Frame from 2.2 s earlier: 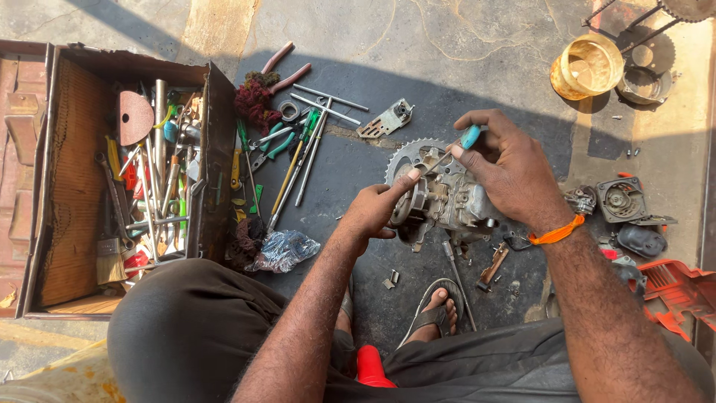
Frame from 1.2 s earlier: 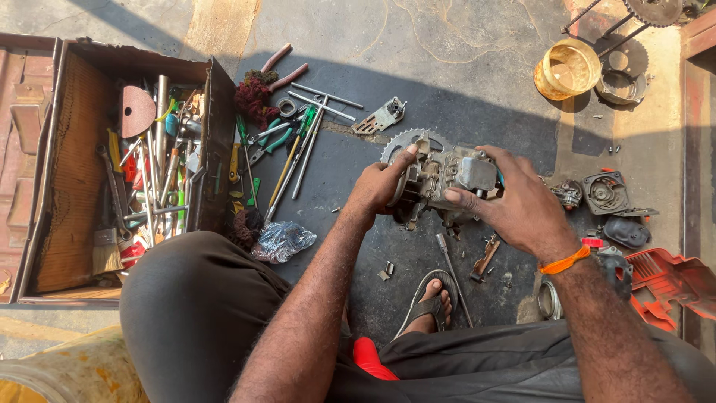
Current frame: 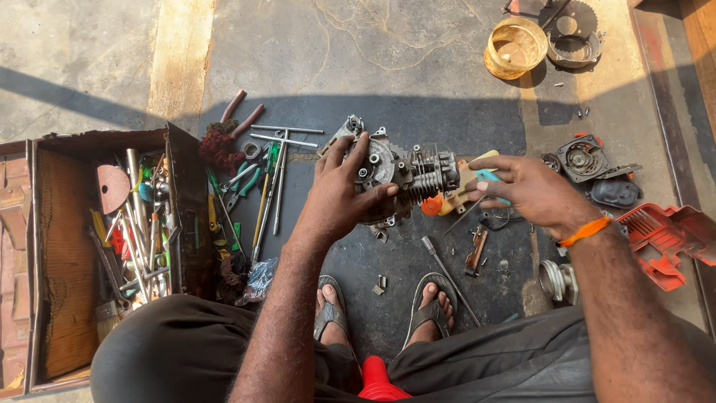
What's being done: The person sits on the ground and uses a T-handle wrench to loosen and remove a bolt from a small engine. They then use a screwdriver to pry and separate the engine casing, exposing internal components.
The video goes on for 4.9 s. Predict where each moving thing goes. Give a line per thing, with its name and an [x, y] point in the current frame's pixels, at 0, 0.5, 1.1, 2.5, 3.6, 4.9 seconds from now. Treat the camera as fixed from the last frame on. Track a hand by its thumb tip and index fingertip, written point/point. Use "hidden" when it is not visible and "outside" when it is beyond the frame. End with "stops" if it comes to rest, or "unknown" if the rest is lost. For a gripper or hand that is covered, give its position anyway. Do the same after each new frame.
small grey metal engine block: [403, 179] [403, 174] [397, 173] [390, 173] [384, 167] [376, 162]
teal-handled T-wrench: [475, 196] [459, 150] [422, 135] [412, 138] [380, 121] [359, 131]
left hand: [398, 193]/[366, 134] [393, 206]/[368, 133] [387, 208]/[363, 134] [374, 206]/[354, 132] [385, 179]/[335, 136] [385, 170]/[318, 145]
right hand: [477, 186]/[466, 167] [466, 135]/[461, 125] [449, 129]/[442, 126] [435, 146]/[433, 133] [418, 118]/[434, 115] [425, 134]/[425, 117]

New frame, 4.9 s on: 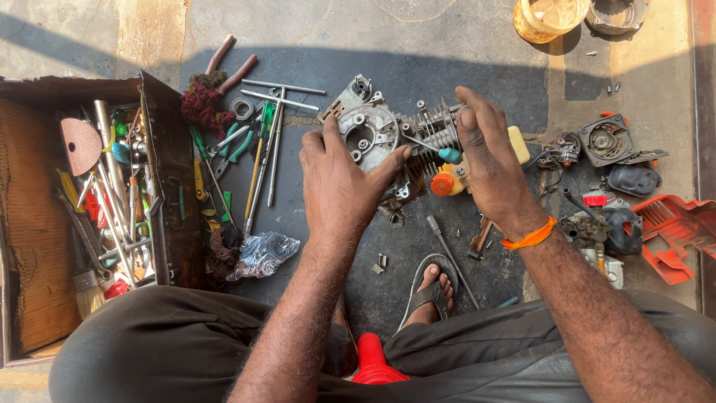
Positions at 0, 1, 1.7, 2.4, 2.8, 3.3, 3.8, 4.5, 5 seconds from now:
small grey metal engine block: [398, 146] [399, 151] [400, 164] [404, 176] [398, 176] [407, 187] [431, 181] [421, 193] [428, 176]
teal-handled T-wrench: [434, 148] [457, 146] [488, 178] [484, 176] [401, 250] stops
left hand: [410, 157]/[328, 118] [386, 174]/[338, 108] [372, 196]/[344, 111] [367, 213]/[338, 122] [364, 216]/[335, 125] [393, 239]/[351, 144] [438, 239]/[379, 142] [430, 241]/[366, 162] [437, 221]/[379, 139]
right hand: [469, 119]/[462, 92] [447, 157]/[451, 130] [524, 136]/[514, 138] [473, 173]/[471, 171] [442, 202]/[442, 193] [454, 166]/[452, 169] [459, 165]/[465, 155] [454, 170]/[458, 151] [474, 150]/[460, 154]

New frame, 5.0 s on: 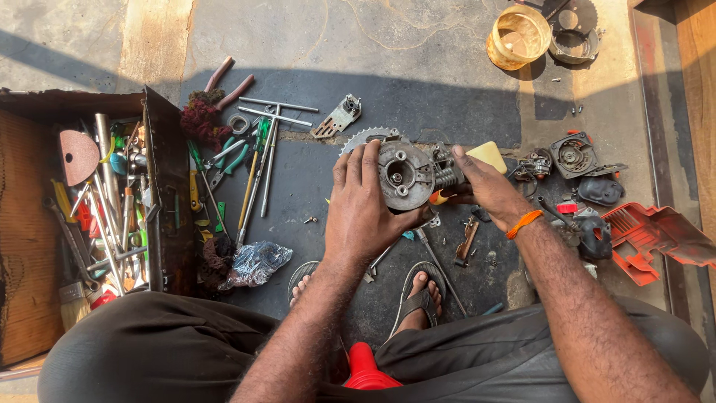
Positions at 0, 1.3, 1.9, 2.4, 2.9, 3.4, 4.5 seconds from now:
left hand: [426, 212]/[373, 139] [407, 213]/[353, 142] [377, 191]/[342, 155] [381, 203]/[345, 157] [378, 208]/[346, 158] [374, 197]/[346, 171] [366, 175]/[347, 173]
right hand: [456, 152]/[444, 160] [444, 151]/[480, 141] [420, 176]/[451, 143] [424, 180]/[453, 142] stops

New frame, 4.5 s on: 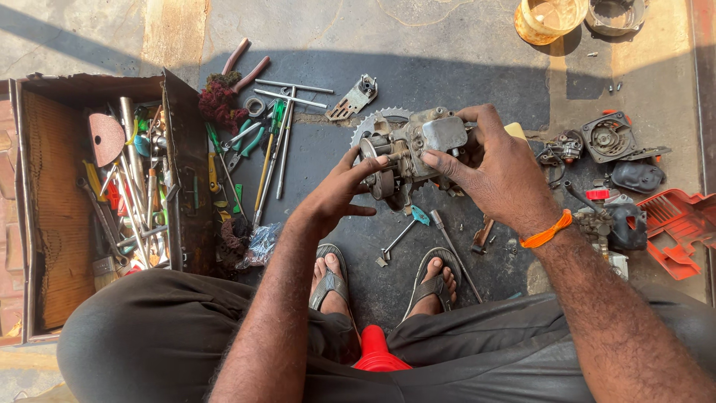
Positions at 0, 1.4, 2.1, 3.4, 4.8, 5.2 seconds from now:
small grey metal engine block: [416, 153] [399, 120] [400, 129] [401, 128] [419, 171] [409, 160]
left hand: [374, 154]/[358, 153] [347, 128]/[351, 149] [354, 122]/[354, 131] [365, 124]/[351, 127] [375, 155]/[354, 175] [354, 141]/[364, 148]
right hand: [427, 160]/[460, 121] [402, 177]/[419, 162] [448, 129]/[453, 127] [436, 130]/[433, 139] [454, 141]/[437, 164] [449, 167]/[440, 152]

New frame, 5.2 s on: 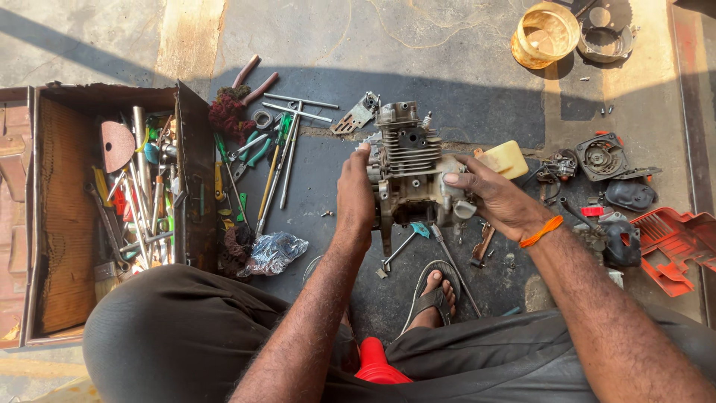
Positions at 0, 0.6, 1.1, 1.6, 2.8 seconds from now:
small grey metal engine block: [413, 171] [399, 168] [412, 168] [414, 165] [396, 168]
left hand: [361, 152]/[370, 160] [334, 133]/[362, 139] [374, 131]/[365, 131] [379, 136]/[369, 126] [313, 128]/[333, 134]
right hand: [452, 178]/[442, 165] [428, 201]/[438, 118] [443, 208]/[444, 129] [458, 178]/[453, 151] [384, 242]/[383, 235]

